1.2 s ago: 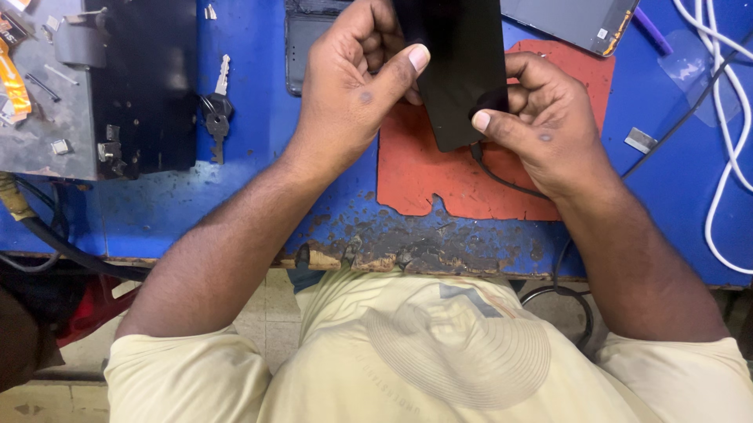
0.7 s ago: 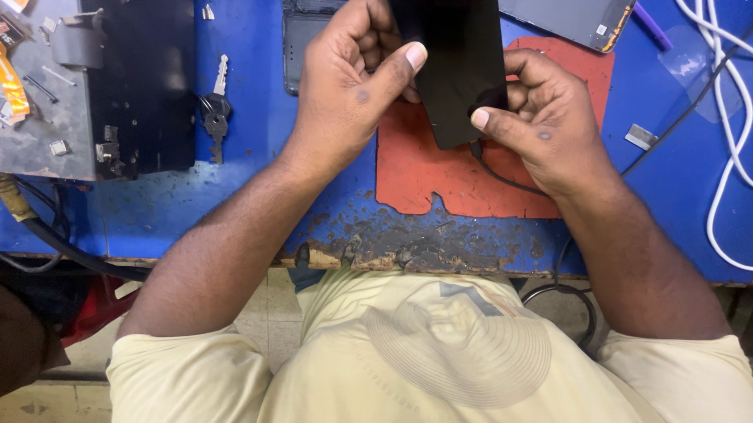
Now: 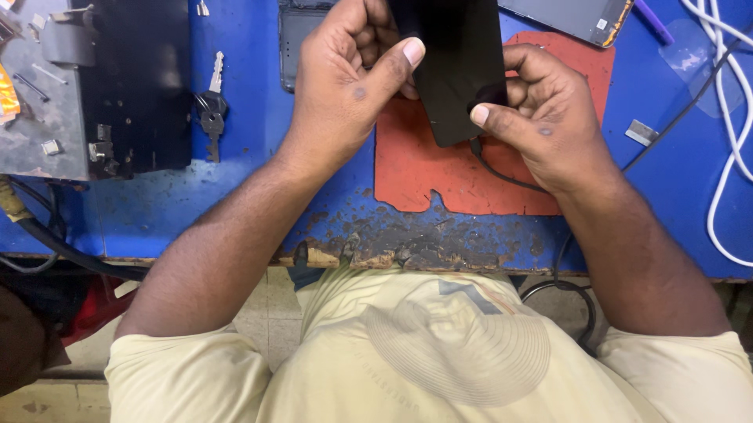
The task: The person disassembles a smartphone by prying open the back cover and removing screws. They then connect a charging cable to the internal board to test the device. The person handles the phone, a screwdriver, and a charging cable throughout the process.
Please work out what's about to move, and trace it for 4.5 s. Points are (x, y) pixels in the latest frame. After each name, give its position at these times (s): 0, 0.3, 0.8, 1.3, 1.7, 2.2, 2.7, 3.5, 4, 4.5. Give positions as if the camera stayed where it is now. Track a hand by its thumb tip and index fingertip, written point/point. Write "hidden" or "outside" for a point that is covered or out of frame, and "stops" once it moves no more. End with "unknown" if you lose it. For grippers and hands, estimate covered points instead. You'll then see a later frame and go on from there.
black smartphone with exposed back: (451, 49) (449, 51) (446, 40) (446, 36) (443, 34) (443, 35) (443, 34) (418, 54) (425, 57) (441, 79)
black charging cable: (508, 180) (508, 180) (508, 180) (508, 180) (508, 180) (508, 180) (508, 180) (488, 118) (500, 118) (535, 163)
left hand: (414, 46)/(400, 36) (415, 48)/(398, 41) (422, 58)/(416, 16) (417, 53)/(409, 4) (415, 53)/(407, 7) (415, 54)/(405, 15) (416, 54)/(407, 15) (426, 114)/outside (403, 118)/outside (462, 140)/(434, 10)
right hand: (479, 112)/(479, 70) (479, 112)/(476, 73) (486, 112)/(526, 9) outside (614, 128)/outside (546, 118)/outside (510, 117)/outside (476, 138)/(488, 78) (506, 131)/(514, 109) (529, 91)/(526, 51)

